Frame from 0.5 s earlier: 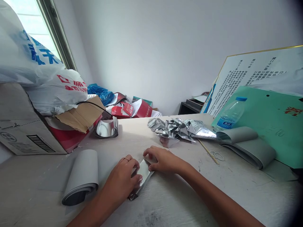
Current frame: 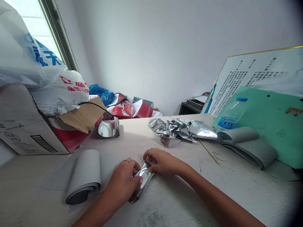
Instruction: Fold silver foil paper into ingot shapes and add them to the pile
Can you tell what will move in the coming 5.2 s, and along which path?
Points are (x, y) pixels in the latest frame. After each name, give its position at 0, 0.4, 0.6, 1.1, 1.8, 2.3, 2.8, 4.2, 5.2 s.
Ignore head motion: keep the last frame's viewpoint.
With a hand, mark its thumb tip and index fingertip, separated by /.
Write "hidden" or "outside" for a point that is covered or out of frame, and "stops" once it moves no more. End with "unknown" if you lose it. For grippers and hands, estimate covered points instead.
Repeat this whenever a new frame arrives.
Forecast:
small silver foil sheet: (144, 177) (145, 179) (144, 177) (142, 177) (142, 175) (143, 174) (143, 173) (146, 171) (144, 171)
right hand: (150, 171)/(144, 161) (151, 172)/(148, 166) (152, 174)/(147, 163) (149, 164)/(145, 167) (151, 166)/(145, 169) (153, 165)/(143, 165) (152, 166)/(145, 168) (156, 165)/(148, 168) (151, 167)/(143, 168)

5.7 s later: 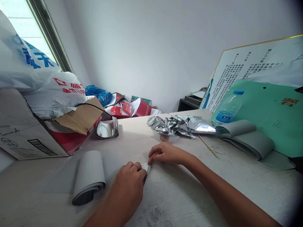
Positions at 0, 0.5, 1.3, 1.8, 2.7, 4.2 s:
small silver foil sheet: (146, 168) (146, 170) (148, 174) (139, 169) (138, 167) (140, 166)
left hand: (138, 175)/(146, 179) (137, 177)/(146, 177) (137, 173)/(140, 175) (132, 170)/(135, 176) (132, 170)/(133, 176) (133, 167)/(134, 173)
right hand: (154, 159)/(150, 161) (153, 161)/(146, 162) (151, 156)/(150, 158) (144, 183)/(144, 172) (144, 173)/(144, 174) (145, 162)/(145, 162)

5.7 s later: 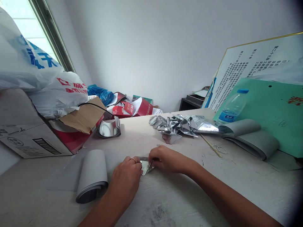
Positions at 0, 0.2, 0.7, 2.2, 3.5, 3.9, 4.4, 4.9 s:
left hand: (139, 168)/(141, 175) (139, 168)/(142, 174) (139, 172)/(148, 176) (141, 174)/(150, 176) stops
right hand: (155, 164)/(151, 168) (153, 165)/(151, 164) (152, 167)/(152, 164) (156, 164)/(157, 162) stops

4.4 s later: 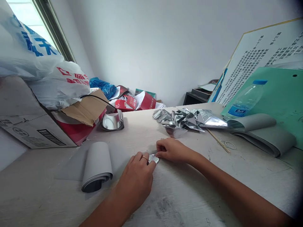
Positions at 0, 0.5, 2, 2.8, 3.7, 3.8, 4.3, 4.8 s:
left hand: (145, 169)/(153, 169) (146, 169)/(152, 170) (146, 170)/(152, 170) (147, 171)/(155, 168) (147, 171)/(154, 171) (148, 171)/(154, 170) (147, 172)/(154, 170) (149, 174)/(155, 168)

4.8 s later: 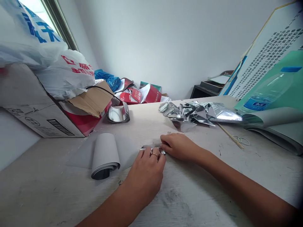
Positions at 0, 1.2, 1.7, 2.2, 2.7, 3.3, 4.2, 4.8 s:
right hand: (162, 144)/(168, 147) (163, 144)/(168, 147) (162, 144)/(168, 147) (163, 143)/(167, 146) (163, 144)/(167, 146) (166, 147)/(167, 148) (166, 147)/(166, 148) (167, 149)/(166, 148)

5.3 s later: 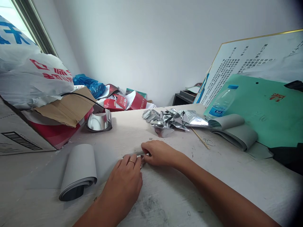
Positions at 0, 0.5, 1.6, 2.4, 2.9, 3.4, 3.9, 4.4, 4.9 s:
small silver foil sheet: (140, 158) (140, 160) (141, 159) (142, 159) (139, 158) (138, 155) (135, 151) (134, 154) (137, 157)
left hand: (137, 172)/(142, 164) (136, 170)/(141, 165) (137, 170)/(144, 165) (136, 169)/(142, 163) (132, 169)/(143, 162) (133, 170)/(142, 159) (132, 171)/(141, 157) (129, 165)/(141, 158) (131, 168)/(141, 161)
right hand: (145, 157)/(146, 155) (144, 158)/(146, 155) (148, 158)/(148, 156) (150, 151)/(147, 151) (147, 151)/(143, 148) (150, 148)/(148, 148) (145, 154)/(142, 153) (146, 158)/(141, 161) (151, 161)/(144, 165)

